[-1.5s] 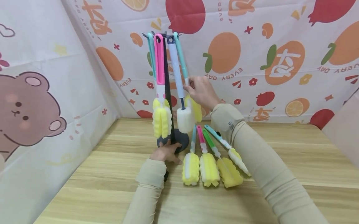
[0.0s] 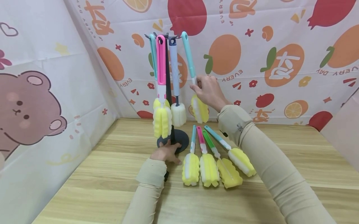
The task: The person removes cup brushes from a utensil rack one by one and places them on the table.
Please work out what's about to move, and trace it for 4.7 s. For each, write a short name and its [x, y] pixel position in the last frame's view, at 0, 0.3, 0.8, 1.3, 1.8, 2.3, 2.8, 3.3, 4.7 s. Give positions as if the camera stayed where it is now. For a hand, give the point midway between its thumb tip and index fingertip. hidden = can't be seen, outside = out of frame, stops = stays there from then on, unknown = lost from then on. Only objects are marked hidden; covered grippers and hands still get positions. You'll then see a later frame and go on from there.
teal-handled yellow sponge brush: [194, 80] [196, 82] [201, 85] [205, 87] [206, 89] [211, 92] [214, 96] [216, 99] [224, 107]
right hand: [183, 86] [185, 88] [190, 91] [194, 93] [195, 95] [200, 97] [203, 101] [206, 103] [213, 110]

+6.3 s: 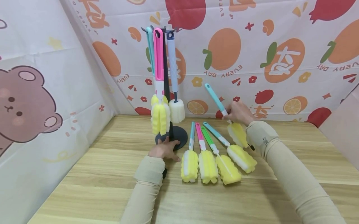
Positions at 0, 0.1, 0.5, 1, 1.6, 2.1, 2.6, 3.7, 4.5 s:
teal-handled yellow sponge brush: [225, 114] [226, 114] [226, 115] [228, 115] [230, 117] [231, 119] [232, 122] [232, 129] [233, 134]
right hand: [215, 117] [215, 118] [216, 119] [217, 118] [220, 120] [221, 122] [223, 125] [224, 134] [225, 138]

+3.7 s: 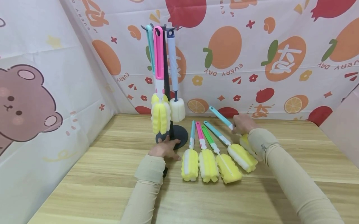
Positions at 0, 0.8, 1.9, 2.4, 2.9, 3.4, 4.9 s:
teal-handled yellow sponge brush: [232, 128] [234, 132] [234, 138] [231, 137] stops
right hand: [225, 133] [225, 137] [226, 136] [225, 134] [221, 127] [219, 122] [209, 114]

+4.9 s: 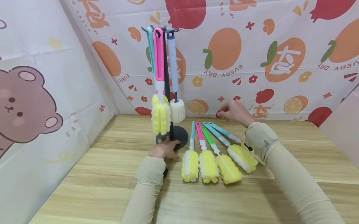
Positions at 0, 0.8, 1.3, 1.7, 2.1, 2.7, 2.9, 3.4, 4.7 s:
right hand: [209, 115] [204, 110] [201, 107] [198, 106] [193, 103] [188, 100] [187, 98] [184, 96] [171, 90]

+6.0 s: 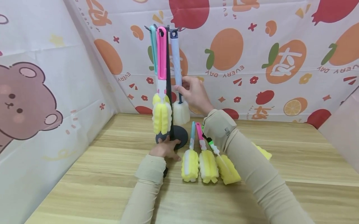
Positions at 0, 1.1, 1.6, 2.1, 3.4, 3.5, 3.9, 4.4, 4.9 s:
blue-handled white sponge brush: [178, 79] [179, 79] [182, 78] [188, 79] [207, 87] [207, 87] [210, 90] [211, 94] [212, 98]
right hand: [166, 86] [168, 86] [169, 84] [177, 86] [196, 93] [196, 93] [199, 95] [200, 100] [200, 103]

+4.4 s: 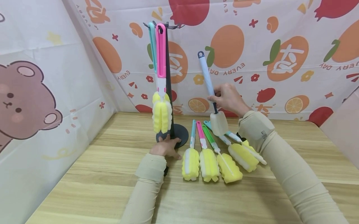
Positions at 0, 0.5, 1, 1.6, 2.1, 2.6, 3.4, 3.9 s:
blue-handled white sponge brush: [211, 92] [212, 97] [212, 101] [213, 107] [214, 112] [213, 116] [213, 123] [213, 128]
right hand: [200, 98] [200, 101] [200, 106] [202, 111] [203, 115] [202, 120] [202, 125] [201, 130]

